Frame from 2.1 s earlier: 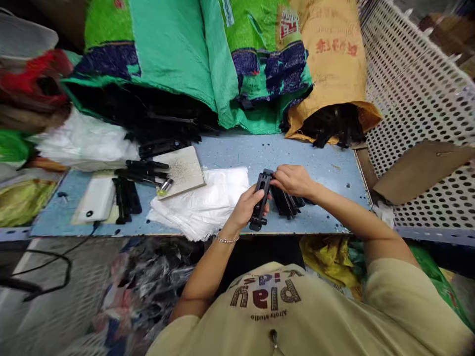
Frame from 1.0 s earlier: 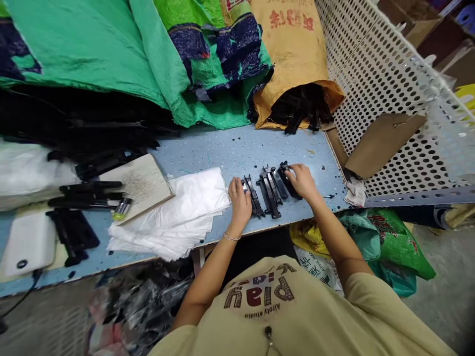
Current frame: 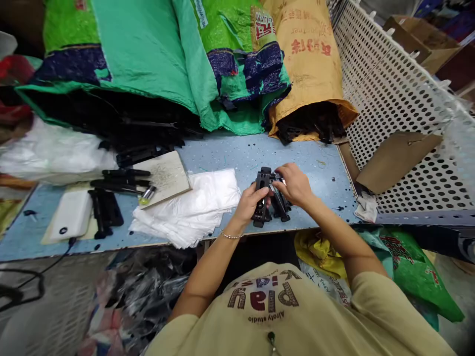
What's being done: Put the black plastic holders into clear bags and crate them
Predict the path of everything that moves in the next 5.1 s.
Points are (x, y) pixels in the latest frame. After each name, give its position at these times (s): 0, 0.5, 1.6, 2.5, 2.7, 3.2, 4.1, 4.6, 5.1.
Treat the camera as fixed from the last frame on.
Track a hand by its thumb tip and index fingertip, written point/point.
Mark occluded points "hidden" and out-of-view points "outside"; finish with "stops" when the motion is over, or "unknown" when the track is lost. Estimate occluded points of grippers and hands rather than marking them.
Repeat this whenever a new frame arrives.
black plastic holder: (261, 197) (243, 198) (235, 216) (241, 211) (253, 199) (244, 228) (238, 172) (234, 171) (234, 176)
left hand: (268, 186)/(268, 189) (245, 186)/(248, 186) (237, 206)/(239, 204) (245, 200)/(244, 200) (256, 188)/(254, 193) (240, 204)/(250, 216) (228, 200)/(226, 205) (223, 202)/(221, 204) (206, 212)/(214, 199)
right hand: (273, 182)/(274, 178) (248, 223)/(257, 218) (241, 246)/(251, 240) (262, 212)/(263, 207) (292, 186)/(290, 177) (259, 228)/(252, 215) (241, 180)/(239, 186) (238, 178)/(235, 184) (240, 185)/(237, 192)

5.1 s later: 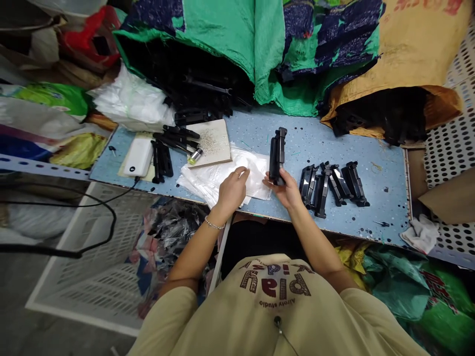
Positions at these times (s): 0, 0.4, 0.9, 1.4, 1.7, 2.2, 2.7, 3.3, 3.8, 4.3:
black plastic holder: (308, 184) (308, 184) (308, 181) (283, 198) (295, 191) (279, 155) (286, 154) (261, 189) hidden hidden
black plastic holder: (277, 156) (268, 182) (197, 251) hidden hidden hidden hidden hidden hidden hidden
black plastic holder: (321, 190) (321, 190) (321, 190) (321, 190) (321, 190) (321, 190) (321, 190) (321, 190) (323, 187) (307, 195)
clear plastic bag: (255, 181) (260, 176) (197, 251) hidden hidden hidden hidden hidden hidden hidden
left hand: (240, 185)/(250, 174) (257, 202)/(271, 187) (219, 235)/(218, 221) (247, 196)/(247, 195) (262, 182)/(263, 185) (260, 182)/(258, 185) (240, 186)/(250, 178) (263, 219)/(273, 203) unknown
right hand: (282, 168)/(275, 173) (275, 186)/(269, 201) (291, 192)/(291, 179) (293, 186)/(284, 182) (299, 203)/(298, 193) (282, 165)/(280, 170) (282, 168)/(280, 172) (265, 196)/(265, 201) (314, 192)/(323, 181) (321, 190)/(306, 178)

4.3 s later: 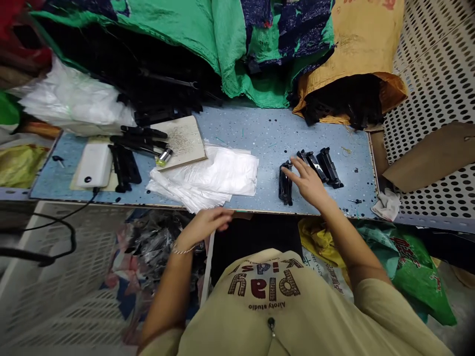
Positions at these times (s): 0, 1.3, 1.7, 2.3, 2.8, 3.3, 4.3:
black plastic holder: (286, 184) (264, 164) (256, 180) hidden hidden hidden hidden
black plastic holder: (313, 167) (313, 167) (313, 167) (306, 161) (293, 166) (295, 167) (289, 168)
clear plastic bag: hidden (243, 180) (254, 176) hidden hidden hidden hidden
clear plastic bag: hidden hidden hidden (248, 185) (248, 185) (265, 178) (261, 187)
left hand: (241, 195)/(242, 195) (227, 183)/(236, 167) (250, 203)/(263, 186) unknown
right hand: (300, 178)/(284, 169) (273, 179)/(267, 184) (263, 188)/(260, 196) (301, 164)/(305, 152) (291, 178)/(297, 165) (298, 179)/(294, 181) (294, 180)/(284, 183)

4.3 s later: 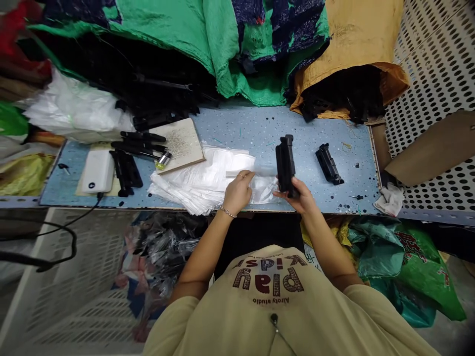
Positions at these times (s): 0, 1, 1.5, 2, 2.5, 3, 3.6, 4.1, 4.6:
black plastic holder: (286, 166) (257, 172) hidden hidden hidden hidden hidden hidden hidden
black plastic holder: (329, 164) (329, 164) (329, 164) (329, 164) (329, 164) (329, 164) (329, 164) (328, 163) (296, 176)
clear plastic bag: (256, 187) (256, 168) hidden hidden hidden hidden hidden hidden hidden
clear plastic bag: hidden (271, 155) (264, 154) (271, 172) (271, 164) (269, 163) (265, 174) (276, 178) (279, 170)
left hand: (246, 188)/(255, 175) (267, 194)/(266, 173) unknown
right hand: (292, 178)/(283, 181) (263, 179)/(264, 184) (268, 167)/(268, 166) (260, 165)/(267, 173) (263, 168)/(266, 168) (270, 161)/(270, 166) (278, 159)/(278, 165) (316, 164)/(327, 161) (293, 190)/(289, 174)

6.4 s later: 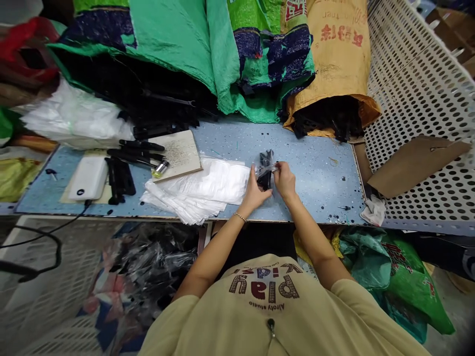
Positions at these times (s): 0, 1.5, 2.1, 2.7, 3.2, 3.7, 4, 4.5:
black plastic holder: (265, 171) (154, 273) hidden hidden hidden hidden hidden hidden
black plastic holder: hidden hidden hidden hidden hidden (258, 135) (254, 150) (261, 182)
clear plastic bag: (265, 169) (160, 270) hidden hidden hidden hidden hidden hidden
left hand: (269, 190)/(255, 167) (167, 248)/(163, 246) (195, 171)/(206, 166) (193, 160)/(201, 154) (183, 105)/(174, 82) (245, 143)/(252, 128) (253, 152)/(254, 143) (265, 178)/(266, 172)
right hand: (276, 171)/(273, 166) (234, 197)/(231, 190) (214, 183)/(210, 174) (229, 166)/(228, 166) (266, 153)/(265, 155) (263, 143)/(269, 133) (272, 162)/(264, 165) (271, 168)/(271, 174)

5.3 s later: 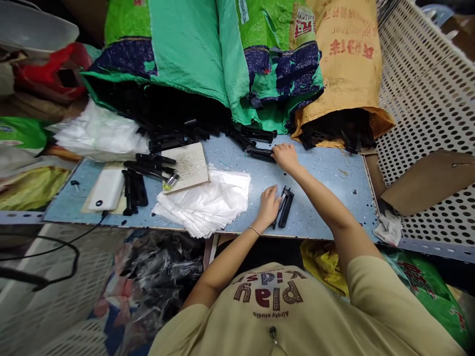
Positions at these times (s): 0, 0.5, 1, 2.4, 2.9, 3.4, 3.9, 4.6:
black plastic holder: (262, 154) (265, 197) (261, 187) (283, 211) stops
black plastic holder: (258, 134) (258, 134) (258, 134) (260, 199) (260, 190) (272, 205) (271, 210) (271, 210)
black plastic holder: (239, 139) (239, 139) (239, 139) (239, 139) (239, 139) (236, 136) (254, 186) (258, 203)
left hand: (281, 193)/(276, 184) (271, 190)/(268, 177) (261, 178)/(261, 171) (266, 186)/(270, 181) (265, 180)/(262, 169) (270, 194)/(267, 186) (257, 179)/(264, 174) (259, 188)/(262, 176)
right hand: (272, 155)/(271, 153) (273, 182)/(275, 179) (264, 212)/(271, 212) (271, 178)/(274, 185) (264, 212)/(272, 220) (243, 145)/(247, 141) (278, 181)/(272, 187) (268, 192)/(275, 185)

